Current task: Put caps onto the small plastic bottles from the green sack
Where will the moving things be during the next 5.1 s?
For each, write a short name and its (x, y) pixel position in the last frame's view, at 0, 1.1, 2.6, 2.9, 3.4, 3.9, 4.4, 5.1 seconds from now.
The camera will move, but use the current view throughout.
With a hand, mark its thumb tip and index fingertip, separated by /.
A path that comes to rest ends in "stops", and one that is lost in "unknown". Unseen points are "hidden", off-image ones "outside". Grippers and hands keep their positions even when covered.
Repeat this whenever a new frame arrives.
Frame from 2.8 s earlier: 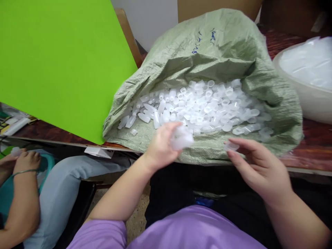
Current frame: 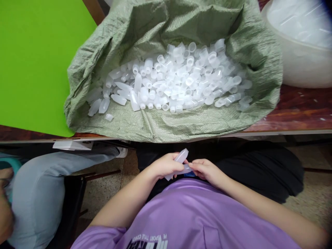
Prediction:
bunch of small translucent bottles: (178, 165) (179, 159) (184, 161) (185, 159) (182, 157) (183, 157) (181, 158) (190, 174)
translucent plastic cap: hidden (228, 103) (192, 156) (192, 154) (189, 154) (187, 150) hidden hidden
translucent plastic cap: hidden (220, 106) (220, 106) (220, 106) (220, 106) (220, 106) (218, 106) (203, 171)
left hand: (182, 170)/(187, 166) (189, 152)/(192, 161) (185, 146)/(193, 159) (185, 144)/(192, 156) (183, 144)/(192, 148) (184, 141)/(187, 150) (190, 161)/(188, 154) (195, 168)/(198, 177)
right hand: (188, 163)/(197, 173) (226, 107)/(226, 99) (193, 152)/(195, 164) (193, 155)/(193, 159) (186, 158)/(189, 162) (190, 149)/(190, 153) (215, 108)/(214, 102) (211, 178)/(202, 174)

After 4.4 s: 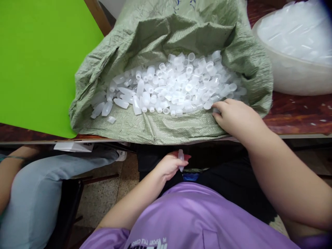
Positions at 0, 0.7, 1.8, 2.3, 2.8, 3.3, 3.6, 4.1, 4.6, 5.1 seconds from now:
bunch of small translucent bottles: (181, 160) (190, 175) (185, 168) (186, 171) (185, 170) hidden hidden hidden hidden hidden
translucent plastic cap: (216, 111) (203, 172) (195, 168) (196, 170) (193, 170) hidden hidden hidden hidden hidden
left hand: (190, 163)/(188, 156) (194, 169)/(197, 178) (189, 156)/(183, 173) (190, 159)/(182, 174) (189, 159)/(182, 173) (184, 155)/(184, 149) (140, 135)/(148, 133) (117, 106)/(98, 101) (110, 110)/(98, 97) (111, 109)/(104, 100)
right hand: (213, 112)/(212, 107) (210, 178)/(201, 175) (196, 162)/(197, 173) (194, 165)/(195, 174) (189, 166)/(195, 177) (203, 159)/(198, 158) (209, 118)/(215, 110) (202, 119)/(204, 112) (201, 122)/(203, 115) (202, 122)/(204, 115)

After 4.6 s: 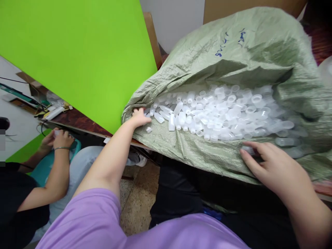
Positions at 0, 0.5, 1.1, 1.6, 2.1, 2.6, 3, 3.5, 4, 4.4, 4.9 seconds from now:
bunch of small translucent bottles: (144, 113) (146, 112) (143, 114) (140, 121) (200, 178) (213, 198) (218, 199) (222, 204) (219, 203) (218, 209) (215, 178)
translucent plastic cap: (248, 150) (248, 150) (262, 145) (270, 146) (221, 180) (224, 205) (229, 207) (233, 210) (230, 210) (227, 214) hidden
left hand: (150, 120)/(143, 109) (151, 119)/(147, 111) (148, 121)/(142, 112) (144, 125)/(139, 118) (204, 186)/(204, 170) (217, 214)/(217, 196) (219, 212)/(220, 196) (223, 218)/(222, 200) (217, 213)/(220, 202) (215, 222)/(217, 207) (217, 183)/(217, 174)
right hand: (241, 153)/(243, 146) (242, 154)/(245, 146) (256, 151)/(261, 137) (262, 153)/(270, 136) (222, 190)/(214, 174) (235, 218)/(220, 209) (226, 210)/(223, 206) (232, 211)/(229, 211) (230, 217)/(227, 211) (224, 217)/(225, 224) (304, 159)/(298, 152)

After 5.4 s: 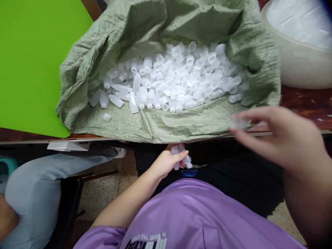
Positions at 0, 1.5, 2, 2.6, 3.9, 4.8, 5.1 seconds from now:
bunch of small translucent bottles: (181, 156) (179, 157) (178, 156) (178, 155) (188, 161) (186, 165) (186, 163)
translucent plastic cap: (238, 124) (193, 156) (192, 155) (189, 156) hidden hidden hidden
translucent plastic cap: hidden (244, 107) (244, 107) (244, 107) (198, 160) (197, 164) (197, 164)
left hand: (189, 151)/(186, 154) (185, 150)/(183, 154) (183, 150)/(184, 151) (184, 148)/(184, 150) (188, 150)/(190, 160) (187, 154)/(185, 167) (186, 152)/(183, 166)
right hand: (232, 129)/(233, 119) (194, 162)/(194, 158) (195, 157)/(192, 156) (190, 156)/(192, 165) (202, 161)/(190, 153) (196, 167)/(198, 167) (197, 169)/(193, 161)

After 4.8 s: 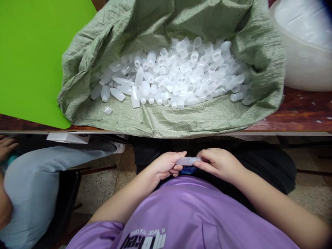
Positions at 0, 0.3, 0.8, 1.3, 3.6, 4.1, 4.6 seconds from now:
bunch of small translucent bottles: hidden hidden hidden hidden (112, 96) (106, 105) (106, 81)
left hand: (187, 151)/(184, 163) (186, 148)/(182, 162) (185, 149)/(181, 163) (186, 150)/(181, 164) (120, 89)/(114, 90) (116, 100)/(112, 96) (119, 92)/(106, 73)
right hand: (195, 163)/(197, 163) (196, 165)/(192, 157) (193, 166)/(192, 159) (194, 163)/(192, 158) (213, 119)/(217, 109) (214, 122)/(215, 111) (216, 124)/(218, 110)

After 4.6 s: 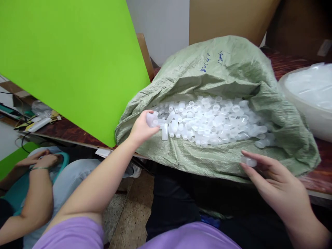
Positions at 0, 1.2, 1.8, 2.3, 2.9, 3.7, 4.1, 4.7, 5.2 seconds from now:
bunch of small translucent bottles: (153, 120) (189, 163) (195, 178) (198, 194) (202, 196) (206, 187) (209, 196) (209, 203) (213, 200)
translucent plastic cap: (250, 162) (203, 161) (212, 178) (213, 196) (215, 198) hidden hidden hidden hidden
translucent plastic cap: hidden (260, 144) (260, 144) (260, 144) (260, 144) (262, 144) (261, 143) (221, 208) (225, 205)
left hand: (159, 127)/(153, 114) (193, 169)/(194, 156) (201, 183)/(203, 168) (199, 203)/(205, 190) (204, 208)/(207, 196) (217, 203)/(210, 192) (221, 220)/(216, 201) (219, 227)/(219, 211) (222, 224)/(208, 198)
right hand: (243, 167)/(245, 154) (201, 163)/(203, 164) (213, 185)/(209, 170) (218, 205)/(210, 190) (214, 201)/(212, 200) (270, 151)/(261, 146) (259, 148)/(259, 140) (232, 221)/(217, 214) (225, 205)/(228, 216)

